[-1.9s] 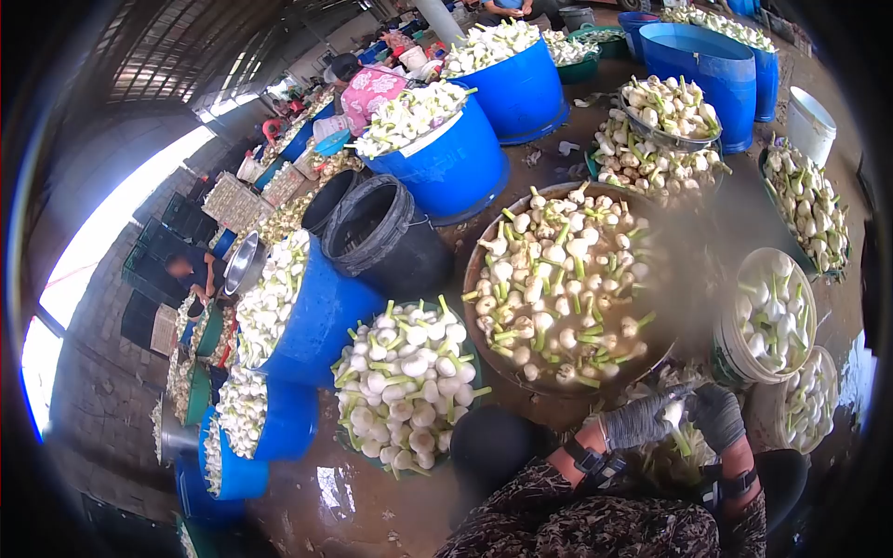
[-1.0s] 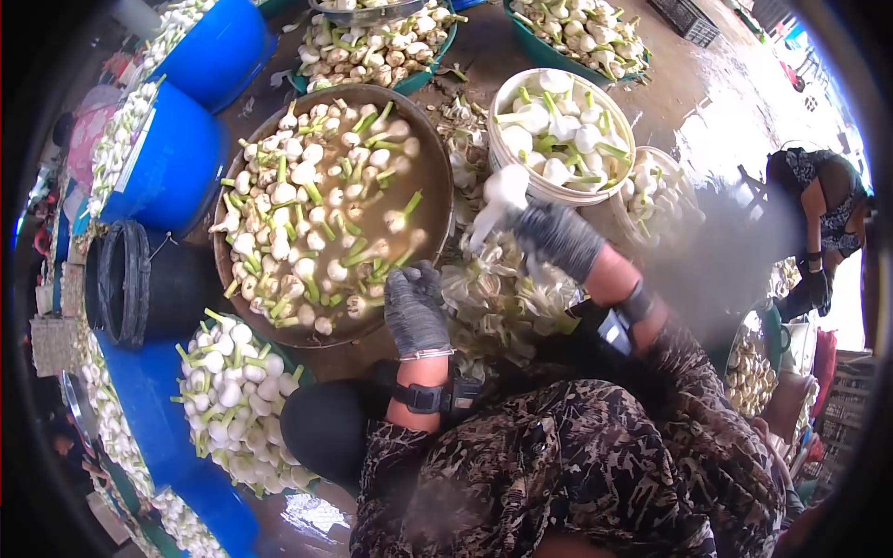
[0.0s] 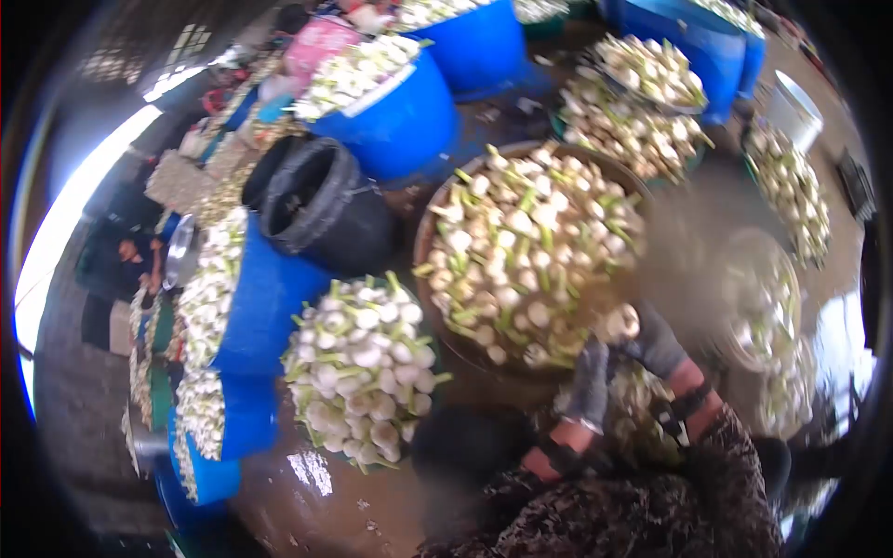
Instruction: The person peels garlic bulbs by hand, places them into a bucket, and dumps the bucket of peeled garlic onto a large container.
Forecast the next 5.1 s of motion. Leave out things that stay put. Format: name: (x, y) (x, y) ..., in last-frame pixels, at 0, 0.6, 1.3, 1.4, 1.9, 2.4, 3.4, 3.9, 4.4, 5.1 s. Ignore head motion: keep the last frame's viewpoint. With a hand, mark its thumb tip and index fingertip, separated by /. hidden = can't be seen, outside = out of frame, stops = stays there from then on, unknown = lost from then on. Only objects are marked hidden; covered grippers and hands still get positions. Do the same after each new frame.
garlic bulb with green stem: (619, 322) (655, 368) (661, 377) (674, 382) (664, 400) (667, 417) (674, 400) (752, 316) hidden hidden
left hand: (601, 348)/(609, 338) (655, 377)/(643, 352) (648, 377)/(665, 364) (667, 390)/(676, 372) (668, 416)/(668, 397) (667, 443)/(677, 401) (670, 397)/(680, 374) (672, 407)/(675, 366) (627, 371)/(630, 357) (656, 374)/(658, 357)
right hand: (610, 345)/(623, 308) (682, 382)/(687, 379) (715, 379)/(720, 363) (695, 394)/(699, 378) (681, 395)/(685, 390) (679, 396)/(682, 391) (714, 362)/(704, 362) (747, 328)/(749, 318) (607, 329)/(618, 317) (660, 382)/(678, 338)

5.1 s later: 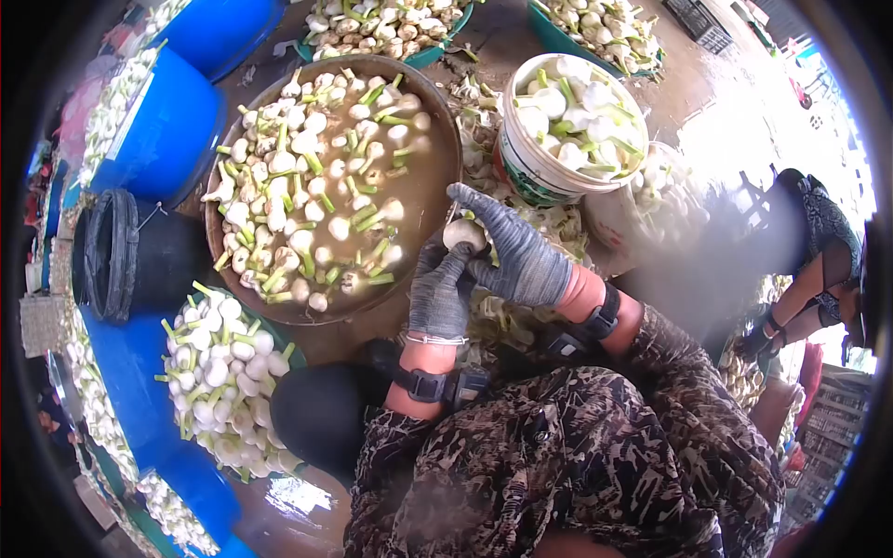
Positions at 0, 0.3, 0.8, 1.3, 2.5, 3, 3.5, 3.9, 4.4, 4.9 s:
garlic bulb with green stem: (465, 234) (479, 233) (472, 239) (473, 238) (453, 250) hidden hidden hidden hidden hidden
garlic bulb with green stem: hidden hidden hidden hidden hidden hidden hidden hidden (416, 235) (456, 241)
left hand: (464, 243)/(461, 223) (481, 241)/(466, 226) (479, 247)/(457, 237) (466, 253)/(466, 225) (438, 242)/(447, 225) (479, 251)/(473, 228) (465, 252)/(462, 233) (416, 250)/(419, 234) (429, 237)/(399, 214) (473, 247)/(458, 238)
right hand: (470, 250)/(460, 192) (512, 233)/(520, 228) (498, 233)/(506, 230) (539, 201)/(540, 191) (486, 286)/(484, 271) (671, 147)/(685, 138) (581, 228)/(581, 226) (384, 229)/(388, 197) (415, 204)/(420, 247) (486, 241)/(497, 234)

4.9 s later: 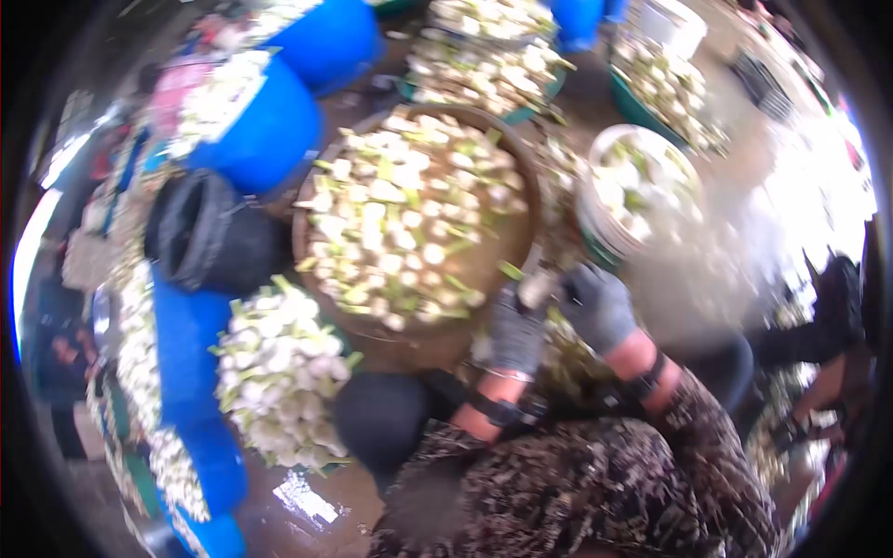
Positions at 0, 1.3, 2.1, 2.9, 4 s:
garlic bulb with green stem: (534, 287) (542, 304) (539, 298) hidden (651, 211)
left hand: (548, 295)/(536, 286) (556, 321)/(552, 308) (535, 282)/(553, 276) (529, 300)/(516, 279) (549, 290)/(536, 270)
right hand: (560, 291)/(569, 287) (566, 317)/(567, 308) (556, 334)/(552, 329) (569, 232)/(576, 192) (569, 283)/(571, 274)

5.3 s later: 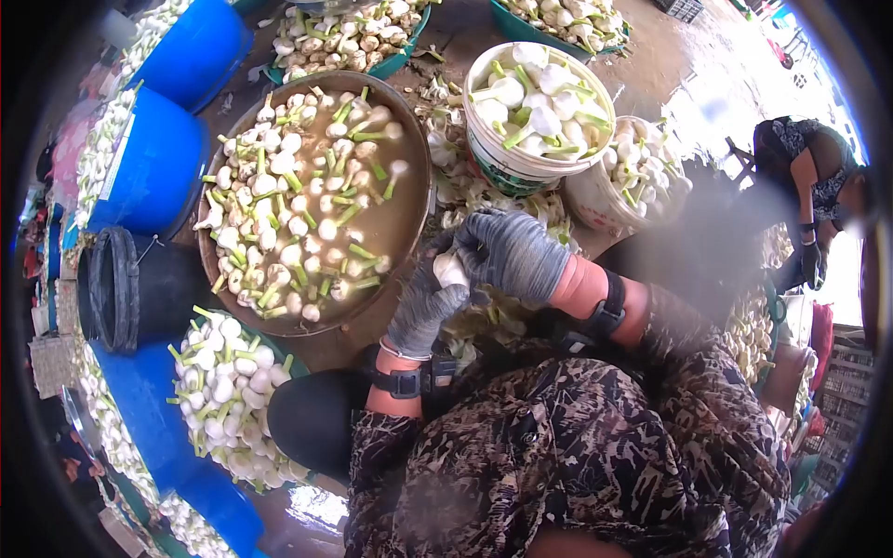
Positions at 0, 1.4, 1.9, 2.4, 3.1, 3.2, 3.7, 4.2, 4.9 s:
garlic bulb with green stem: (449, 269) (435, 239) (446, 242) (480, 251) hidden hidden hidden hidden hidden
garlic bulb with green stem: hidden hidden hidden hidden hidden hidden (367, 233) (431, 225) (418, 235)
left hand: (466, 284)/(456, 229) (439, 251)/(436, 221) (431, 247)/(438, 224) (474, 264)/(454, 222) (384, 259)/(377, 241) (376, 263)/(371, 248) (362, 255)/(385, 240) (439, 239)/(414, 218) (399, 249)/(416, 226)
right hand: (464, 255)/(466, 242) (500, 219)/(504, 203) (477, 235)/(470, 230) (483, 225)/(464, 222) (359, 198)/(361, 183) (335, 226)/(333, 213) (393, 229)/(378, 216) (465, 214)/(468, 208) (491, 202)/(488, 208)

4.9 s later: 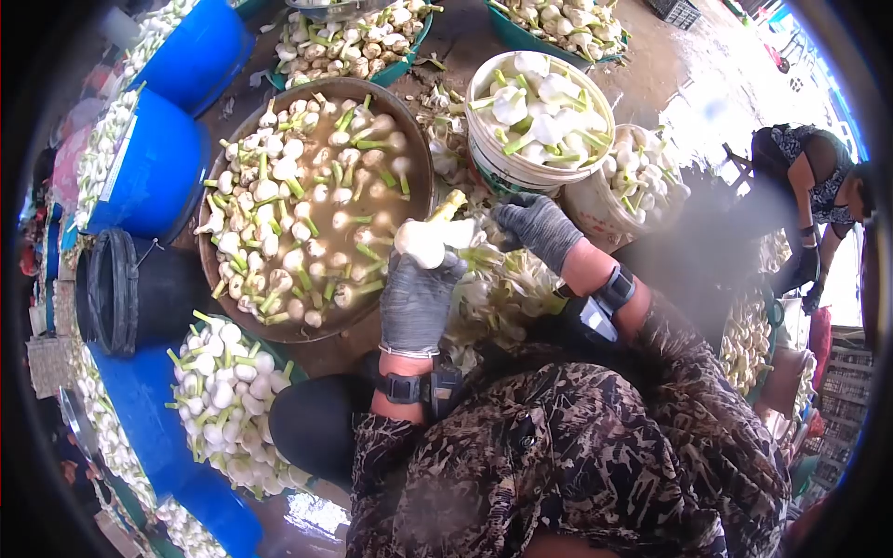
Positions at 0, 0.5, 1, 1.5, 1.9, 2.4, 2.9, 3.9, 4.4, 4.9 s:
garlic bulb with green stem: (423, 241) (439, 252) (450, 262) (467, 263) (411, 255) (492, 85) hidden hidden hidden hidden
garlic bulb with green stem: hidden hidden hidden hidden hidden hidden hidden (431, 242) (436, 249) (441, 259)
left hand: (404, 256)/(421, 233) (429, 261)/(444, 233) (465, 279)/(461, 252) (482, 274)/(470, 224) (382, 248)/(417, 238) (438, 256)/(421, 230) (424, 265)/(411, 246) (437, 250)/(423, 230) (439, 263)/(425, 236) (434, 269)/(453, 232)
right hand: (494, 209)/(491, 216) (465, 246)/(464, 219) (477, 252)/(481, 242) (484, 234)/(486, 227) (489, 307)/(486, 297) (491, 102)/(489, 60) (389, 164)/(401, 157) (463, 230)/(467, 220) (465, 232)/(471, 229) (483, 239)/(475, 224)

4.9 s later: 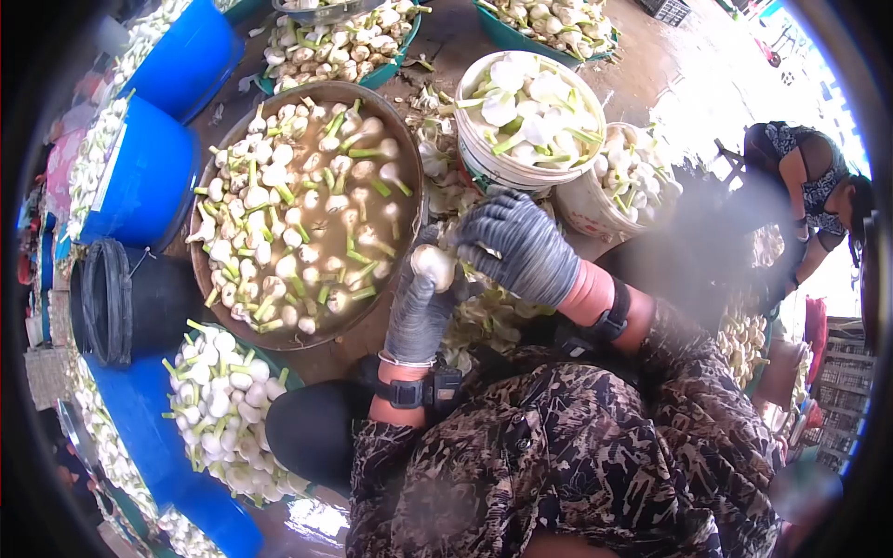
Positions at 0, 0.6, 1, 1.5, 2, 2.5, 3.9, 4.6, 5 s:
garlic bulb with green stem: (433, 265) (451, 280) (455, 268) (447, 261) (448, 264) (456, 253) hidden hidden hidden
left hand: (425, 276)/(444, 238) (474, 298)/(459, 238) (471, 288)/(453, 243) (467, 277)/(449, 240) (445, 279)/(443, 238) (430, 261)/(435, 248) (347, 285)/(353, 277) (394, 278)/(400, 268) (406, 258)/(415, 255)
right hand: (474, 244)/(466, 229) (468, 258)/(468, 254) (465, 251)/(462, 251) (464, 263)/(473, 254) (502, 246)/(511, 235) (440, 243)/(435, 251) (325, 206)/(326, 194) (432, 209)/(432, 205) (439, 207)/(440, 200)

